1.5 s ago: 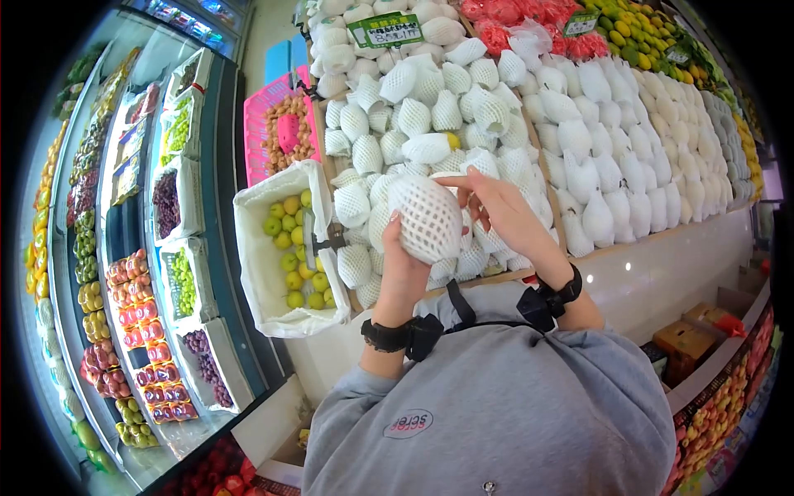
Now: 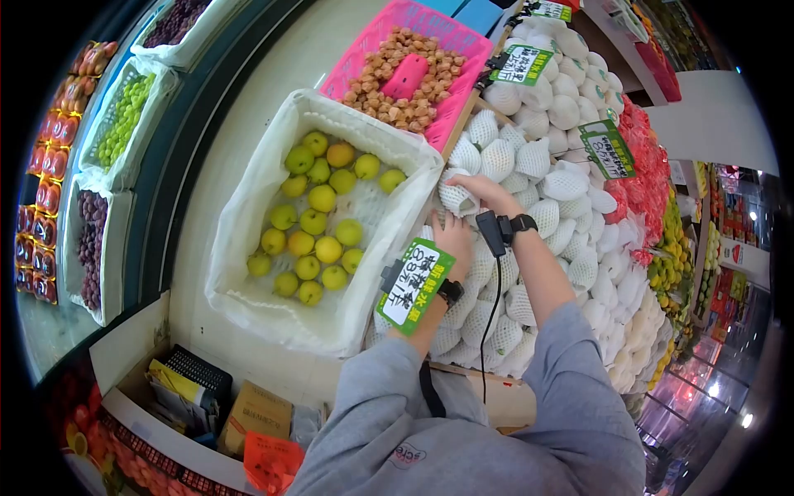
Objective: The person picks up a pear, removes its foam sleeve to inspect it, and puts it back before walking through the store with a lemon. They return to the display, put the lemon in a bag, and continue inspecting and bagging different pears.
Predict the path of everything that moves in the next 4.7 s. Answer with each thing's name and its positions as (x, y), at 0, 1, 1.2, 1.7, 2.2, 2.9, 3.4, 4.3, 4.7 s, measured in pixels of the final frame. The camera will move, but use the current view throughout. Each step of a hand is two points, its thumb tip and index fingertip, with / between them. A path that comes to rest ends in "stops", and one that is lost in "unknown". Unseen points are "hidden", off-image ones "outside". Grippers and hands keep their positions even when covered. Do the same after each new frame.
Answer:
yellow pear: (542, 256) (542, 256) (542, 256) (533, 247) (535, 254) (591, 329) (548, 368) (524, 381) (548, 359)
white foam net sleeve: (533, 257) (533, 257) (533, 257) (541, 263) (511, 332) (574, 291) (542, 264) (468, 318) (525, 305)
thin translucent wrapper: hidden hidden hidden hidden hidden hidden hidden (470, 314) (472, 364)
left hand: (465, 233)/(461, 214) (459, 240)/(462, 216) (459, 241)/(461, 217) (535, 273)/(544, 251) (468, 321)/(468, 307) (489, 292)/(485, 272) (547, 254)/(552, 235) (460, 309)/(464, 300) (446, 364)/(448, 346)
right hand: (449, 183)/(453, 192) (503, 218)/(504, 205) (567, 272)/(569, 258) (532, 265)/(544, 250) (534, 264)/(544, 254) (611, 330)/(593, 322) (570, 369)/(554, 352) (544, 383)/(515, 366) (569, 363)/(549, 337)

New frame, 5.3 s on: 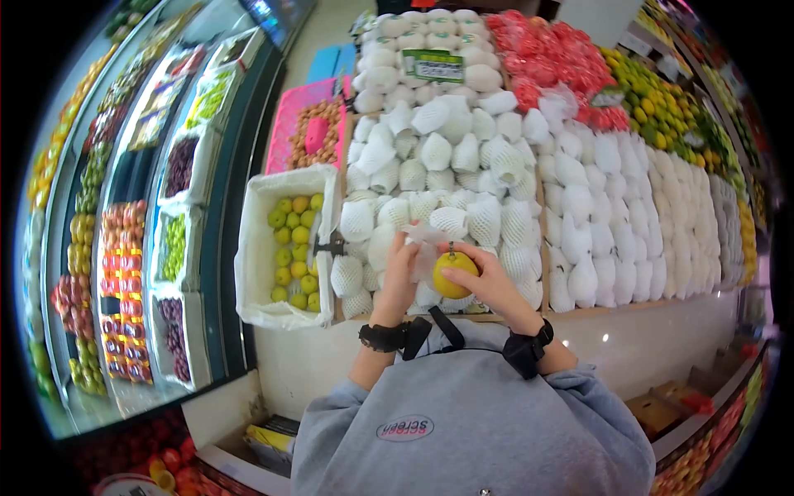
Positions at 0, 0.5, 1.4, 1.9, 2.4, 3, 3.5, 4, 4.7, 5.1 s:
yellow pear: (454, 274) (525, 257) (385, 255) (378, 237) (427, 242) (511, 265) (542, 313) (600, 306) (613, 384) (596, 367)
white foam net sleeve: (449, 223) (449, 223) (449, 223) (449, 223) (449, 223) (449, 223) (396, 174) (535, 349) (599, 422) (588, 417)
thin translucent wrapper: (424, 248) (500, 231) (381, 254) (386, 244) (420, 241) (509, 260) (539, 308) (597, 298) (614, 378) (597, 360)
left hand: (416, 243)/(417, 226) (488, 260)/(498, 241) (378, 248)/(385, 242) (360, 224)/(387, 225) (418, 231)/(414, 228) (396, 155)/(390, 155) (418, 168)/(399, 163) (518, 347)/(543, 313) (582, 409)/(592, 381) (590, 393)/(601, 373)
right hand: (446, 273)/(443, 249) (515, 261)/(522, 236) (382, 278)/(384, 235) (406, 259)/(417, 218) (411, 254)/(431, 226) (526, 254)/(511, 249) (552, 306)/(544, 298) (605, 306)/(597, 289) (632, 385)/(612, 357) (603, 387)/(591, 338)

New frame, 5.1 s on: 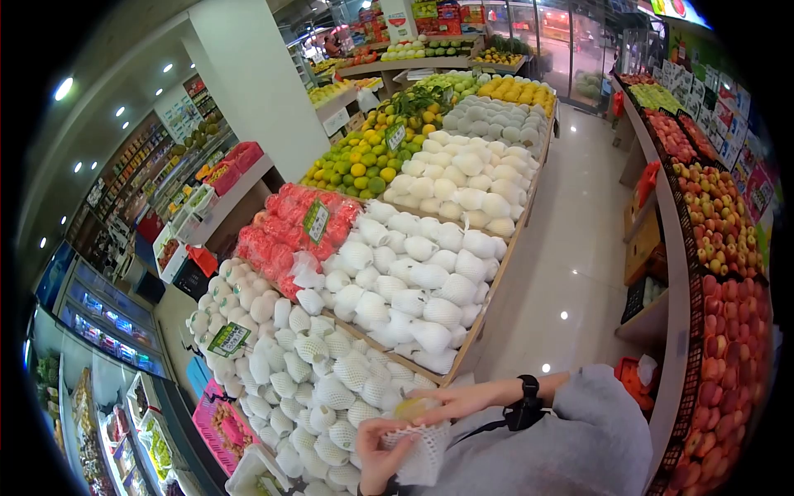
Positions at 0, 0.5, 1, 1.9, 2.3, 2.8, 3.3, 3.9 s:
yellow pear: (416, 410) (361, 447) (314, 436) (322, 445) (326, 441) (356, 458) (324, 448) (305, 457)
white foam net sleeve: (421, 451) (353, 453) (303, 446) (308, 450) (316, 446) (350, 462) (318, 450) (301, 460)
left hand: (412, 435)/(389, 424) (333, 429)/(352, 411) (303, 446)/(296, 430) (285, 451)/(291, 438) (288, 449)/(298, 440) (317, 452)/(315, 444) (287, 457)/(279, 452) outside
right hand: (420, 420)/(403, 397) (340, 420)/(351, 439) (305, 434)/(309, 426) (292, 428)/(296, 429) (302, 432)/(302, 431) (328, 463)/(329, 461) (297, 454)/(300, 448) (276, 459)/(283, 454)

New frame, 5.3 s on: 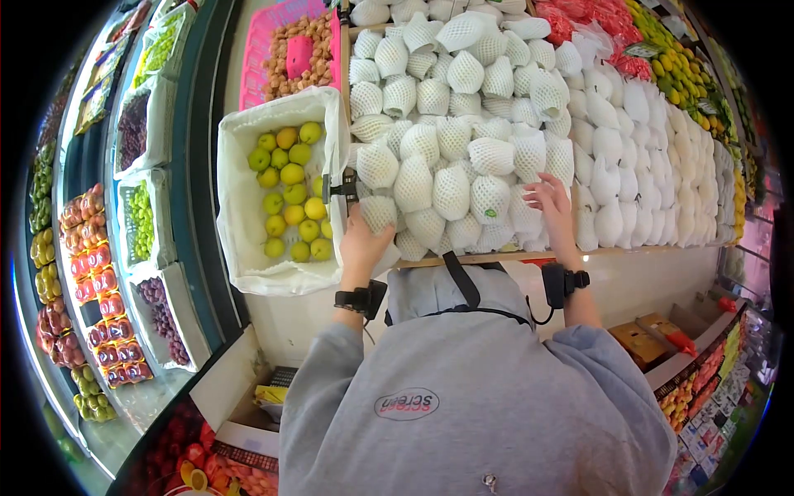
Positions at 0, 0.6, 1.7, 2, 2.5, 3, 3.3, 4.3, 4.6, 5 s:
pear in white foam net: (491, 156) (488, 155) (509, 144) (514, 156) (523, 202) (519, 222) (536, 176) (525, 146) stops
pear in white foam net: hidden hidden hidden hidden hidden hidden (505, 179) (486, 153) (505, 165) (508, 161)
pear in white foam net: hidden hidden hidden hidden hidden hidden hidden hidden (467, 135) (469, 107)
left hand: (392, 226)/(357, 202) (411, 231)/(371, 205) (385, 232)/(345, 213) (447, 218)/(413, 179) (536, 238)/(508, 173) (512, 265)/(489, 213) (435, 239)/(403, 227) (429, 231)/(397, 220) (464, 143)/(455, 137) (478, 134)/(469, 127)
right hand: (541, 187)/(539, 174) (499, 166)/(503, 140) (519, 141)/(511, 125) (523, 177)/(518, 133) (571, 199)/(547, 171) (525, 223)/(527, 193) (547, 171)/(547, 159) (483, 163)/(495, 138) (505, 178)/(516, 148) (506, 175)/(518, 146)

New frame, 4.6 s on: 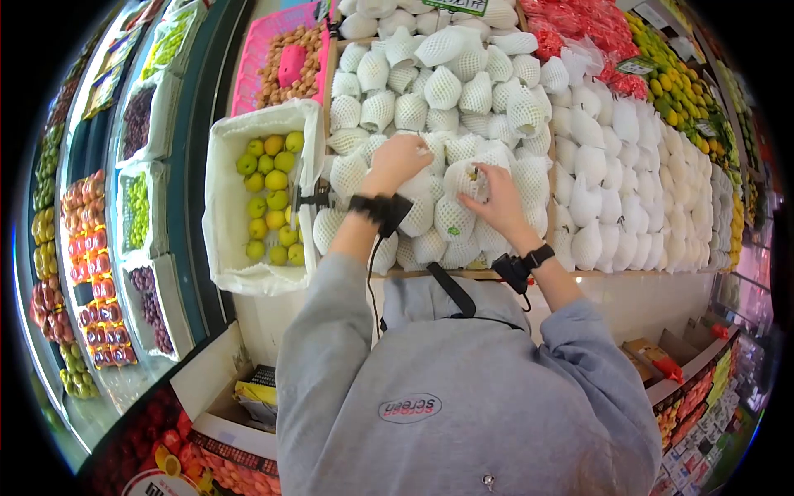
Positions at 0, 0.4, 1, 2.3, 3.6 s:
pear in white foam net: (465, 182) (469, 179) (449, 166) stops
pear in white foam net: (431, 151) (442, 123) (374, 247) (482, 278) (480, 266)
left hand: (426, 159)/(419, 153) (448, 150)/(441, 143) (364, 209)/(365, 219) (490, 248)/(486, 242) (487, 231)/(483, 229)
right hand: (465, 196)/(478, 166) (466, 193)/(480, 163) (440, 165)/(460, 153) (505, 255)/(493, 254) (558, 240)/(558, 241)

